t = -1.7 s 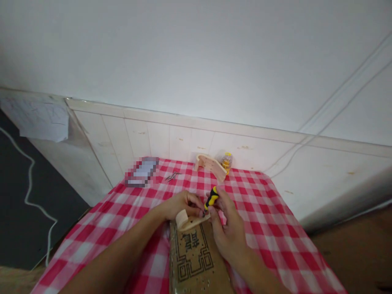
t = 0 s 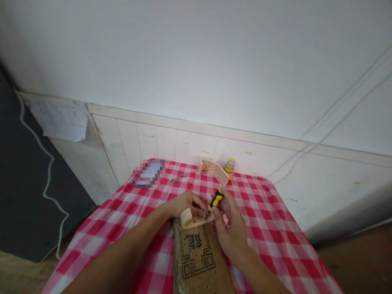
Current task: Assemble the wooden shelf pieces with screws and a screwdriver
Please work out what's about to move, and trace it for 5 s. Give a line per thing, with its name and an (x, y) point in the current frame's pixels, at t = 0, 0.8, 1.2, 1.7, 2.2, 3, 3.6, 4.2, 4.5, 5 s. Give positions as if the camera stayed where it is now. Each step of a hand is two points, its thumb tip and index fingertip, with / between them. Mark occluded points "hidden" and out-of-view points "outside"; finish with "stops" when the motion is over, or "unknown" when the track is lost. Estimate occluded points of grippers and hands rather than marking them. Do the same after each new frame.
right hand: (215, 207)/(219, 188) (215, 208)/(217, 191) (215, 210)/(216, 193) (216, 210)/(220, 191) (218, 213)/(222, 196) (220, 210)/(225, 192) stops

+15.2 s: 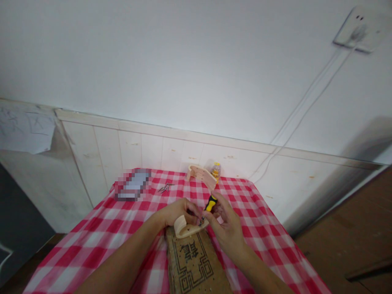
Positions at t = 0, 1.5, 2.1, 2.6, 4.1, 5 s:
yellow and black screwdriver: (210, 205) (209, 204) (208, 208) (209, 205) (209, 206) (240, 188)
left hand: (201, 225)/(201, 224) (200, 226)/(200, 224) (201, 225)/(201, 224) (200, 225)/(200, 224) (201, 225)/(200, 224) (199, 190)/(194, 193)
right hand: (206, 211)/(209, 193) (206, 211)/(208, 193) (208, 213)/(208, 196) (207, 212)/(209, 193) (207, 212)/(209, 193) (239, 187)/(242, 183)

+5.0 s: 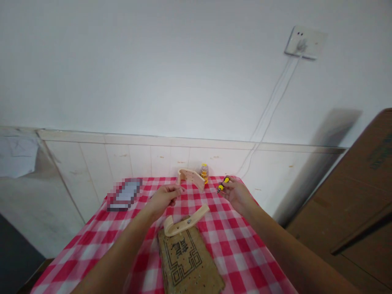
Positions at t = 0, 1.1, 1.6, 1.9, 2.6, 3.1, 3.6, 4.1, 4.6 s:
yellow and black screwdriver: (224, 185) (210, 194) (209, 194) (210, 195) (210, 194) (207, 194) (206, 196) (207, 195) (202, 193)
small metal screw: hidden hidden (161, 190) (172, 189) (174, 193) (179, 198) (177, 197) (175, 195) (180, 198)
left hand: (186, 191)/(183, 194) (155, 191)/(151, 194) (156, 188)/(157, 190) (170, 189)/(172, 190) (174, 192)/(173, 192) (181, 197)/(179, 196) (179, 197)/(177, 197) (179, 193)/(175, 196) (181, 200)/(180, 198)
right hand: (222, 183)/(226, 179) (208, 194)/(209, 183) (208, 195)/(209, 184) (208, 195)/(209, 184) (207, 194)/(209, 183) (209, 186)/(210, 186) (209, 187)/(211, 187) (212, 189)/(212, 187) (208, 192)/(208, 190)

